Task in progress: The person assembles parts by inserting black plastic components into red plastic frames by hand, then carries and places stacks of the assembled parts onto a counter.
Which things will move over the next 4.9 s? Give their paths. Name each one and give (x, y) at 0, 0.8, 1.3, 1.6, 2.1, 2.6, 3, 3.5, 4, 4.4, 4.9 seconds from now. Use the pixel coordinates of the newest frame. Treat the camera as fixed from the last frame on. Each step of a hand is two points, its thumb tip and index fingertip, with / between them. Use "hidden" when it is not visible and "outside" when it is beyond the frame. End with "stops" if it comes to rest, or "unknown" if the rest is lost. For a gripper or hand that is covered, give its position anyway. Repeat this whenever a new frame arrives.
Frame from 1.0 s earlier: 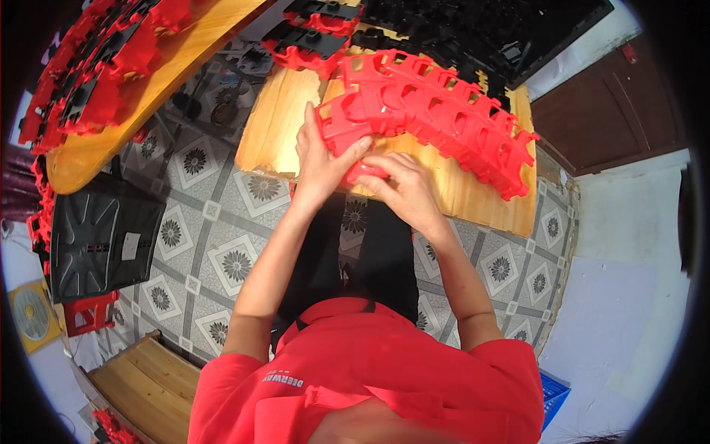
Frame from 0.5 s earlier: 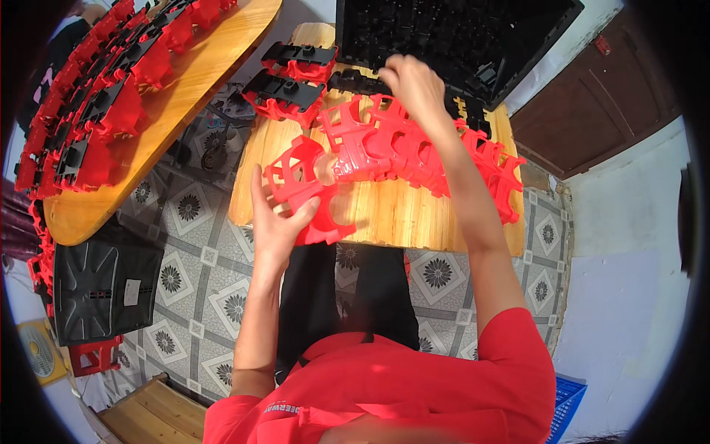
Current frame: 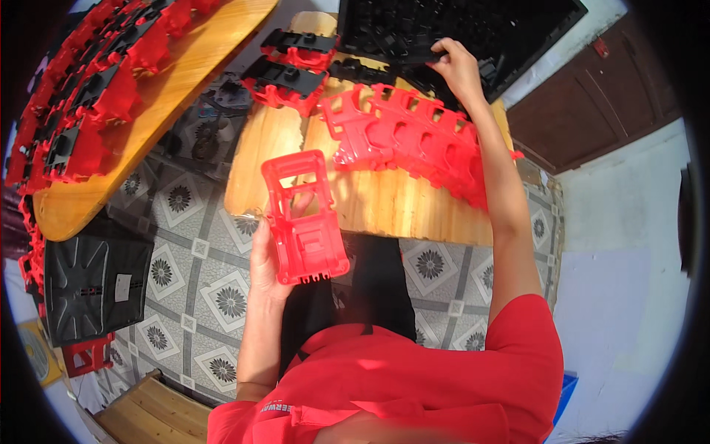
red plastic frame: (304, 218) (330, 216) (296, 230) (287, 231) (261, 141) (289, 140) (289, 140) (268, 137) (294, 131) (288, 118) (283, 109)
black plastic insert: (427, 60) (425, 132) (320, 199) (310, 199) (260, 118) (285, 111) (285, 111) (272, 116) (260, 120) (264, 118) (276, 97)
red plastic frame: (352, 130) (352, 130) (352, 130) (352, 130) (352, 130) (359, 123) (351, 150) (377, 175) (390, 192) (392, 199) (398, 193)
left hand: (259, 216)/(293, 190) (312, 222)/(285, 181) (317, 230)/(265, 181) (307, 220)/(262, 179) (245, 122)/(231, 129) (391, 166)/(378, 133) (377, 209)/(375, 195) (298, 170)/(274, 139) (303, 141)/(307, 131) (327, 140)/(320, 122) (375, 93)/(343, 86)
right hand: (434, 62)/(438, 49) (450, 125)/(445, 110) (344, 228)/(363, 211) (333, 234)/(348, 208) (403, 168)/(420, 149) (406, 175)/(407, 149) (410, 169)/(422, 142) (406, 140)/(411, 140) (412, 140)/(414, 141) (415, 145)/(416, 146) (428, 140)/(427, 144)

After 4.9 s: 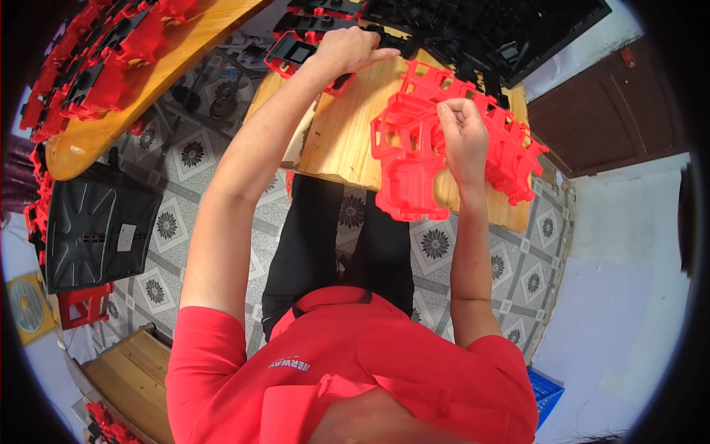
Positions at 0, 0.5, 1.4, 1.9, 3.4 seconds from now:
black plastic insert: (300, 54) (317, 59) stops
red plastic frame: (409, 158) (369, 180) (356, 176) (369, 167) (296, 146)
black plastic insert: hidden hidden (480, 95) (464, 114) (299, 137)
left hand: (397, 59)/(366, 52) (347, 157)/(347, 134) (314, 153)/(330, 140) (326, 147)/(338, 128) (268, 129)/(263, 118)
right hand: (443, 105)/(442, 110) (392, 55)/(395, 51) (478, 112)/(504, 97) (463, 103)/(455, 88) (369, 53)/(371, 36)

